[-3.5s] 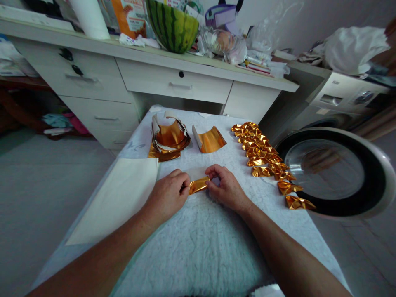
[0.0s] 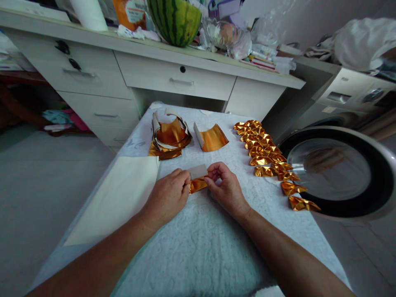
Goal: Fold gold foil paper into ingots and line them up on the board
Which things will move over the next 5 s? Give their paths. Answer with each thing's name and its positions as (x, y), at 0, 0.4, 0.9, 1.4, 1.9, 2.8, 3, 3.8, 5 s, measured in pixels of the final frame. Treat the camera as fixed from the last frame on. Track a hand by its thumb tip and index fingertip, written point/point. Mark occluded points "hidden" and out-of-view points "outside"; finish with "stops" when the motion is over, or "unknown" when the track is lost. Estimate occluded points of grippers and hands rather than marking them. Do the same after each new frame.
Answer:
gold foil paper with white backing: (198, 181) (197, 182) (197, 182) (198, 183) (196, 183) (196, 185) (194, 185) (192, 185) (191, 185)
left hand: (186, 184)/(187, 188) (186, 185)/(187, 189) (186, 185)/(187, 189) (187, 183)/(187, 188) (185, 183)/(186, 186) (190, 187)/(191, 190) (187, 190)/(190, 191) (178, 190)/(187, 189) (184, 190)/(186, 190)
right hand: (208, 179)/(208, 173) (207, 181)/(207, 167) (207, 183)/(204, 175) (210, 180)/(209, 181) (211, 181)/(207, 182) (204, 181)/(200, 183) (197, 184)/(200, 183) (194, 188)/(200, 180) (200, 190)/(192, 192)

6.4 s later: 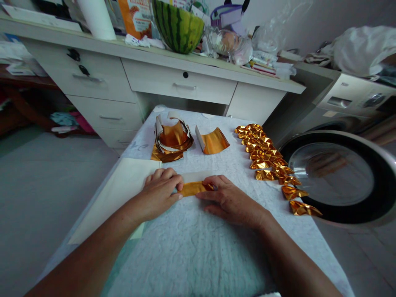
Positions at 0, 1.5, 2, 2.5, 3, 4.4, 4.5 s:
gold foil paper with white backing: (192, 186) (197, 181) (200, 174) (196, 178) (196, 179) stops
left hand: (180, 194)/(180, 192) (184, 189)/(188, 167) (184, 176)/(183, 156) (179, 175)/(185, 177) (181, 176)/(186, 176) (194, 193)/(194, 198) (194, 192)/(195, 198)
right hand: (205, 209)/(195, 197) (211, 184)/(212, 182) (210, 179)/(215, 164) (208, 184)/(209, 181) (210, 182)/(211, 181) (211, 190)/(203, 189) (212, 190)/(204, 188)

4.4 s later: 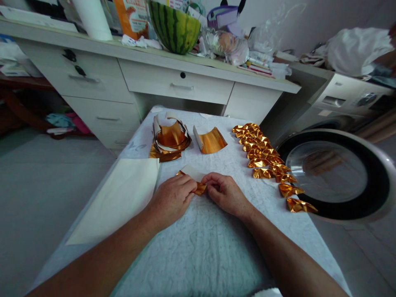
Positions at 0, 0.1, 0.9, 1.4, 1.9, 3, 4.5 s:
right hand: (209, 189)/(201, 188) (210, 189)/(202, 187) (205, 193)/(201, 193) (203, 194)/(202, 195) (204, 192)/(202, 194) (203, 197)/(203, 188) (202, 186)/(204, 190)

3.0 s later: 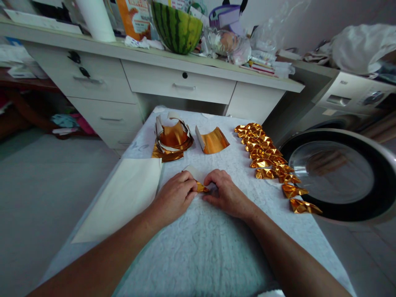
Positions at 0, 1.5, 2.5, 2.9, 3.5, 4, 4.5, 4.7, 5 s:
left hand: (195, 191)/(196, 195) (193, 188)/(193, 194) (193, 189)/(198, 189) (196, 186)/(202, 187) (195, 188)/(203, 185) (195, 189)/(203, 185) (194, 189)/(202, 185) (193, 189)/(199, 184) (193, 189)/(197, 188)
right hand: (206, 197)/(205, 188) (204, 186)/(206, 190) (204, 187)/(206, 189) (203, 188)/(206, 189) (200, 188)/(206, 183) (201, 186)/(207, 170) (211, 187)/(211, 164) (214, 188)/(213, 167) (210, 192)/(207, 183)

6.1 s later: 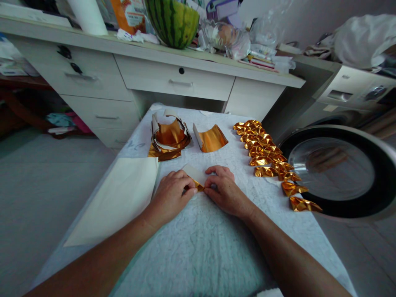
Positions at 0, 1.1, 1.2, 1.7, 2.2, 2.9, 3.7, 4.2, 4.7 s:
gold foil paper with white backing: (196, 181) (195, 184) (196, 184) (193, 183) (195, 183) (193, 181) (196, 180) (197, 175) (204, 175)
left hand: (195, 188)/(194, 193) (192, 188)/(200, 187) (193, 188)/(200, 186) (194, 189)/(199, 186) (192, 189)/(199, 187) (187, 181)/(192, 168) (187, 177)/(191, 165) (191, 177)/(189, 170) (188, 188)/(202, 173)
right hand: (206, 189)/(205, 192) (204, 187)/(205, 189) (203, 187)/(205, 188) (198, 186)/(206, 177) (210, 187)/(207, 165) (207, 186)/(206, 172) (213, 185)/(209, 174) (210, 177)/(210, 165) (215, 168)/(221, 158)

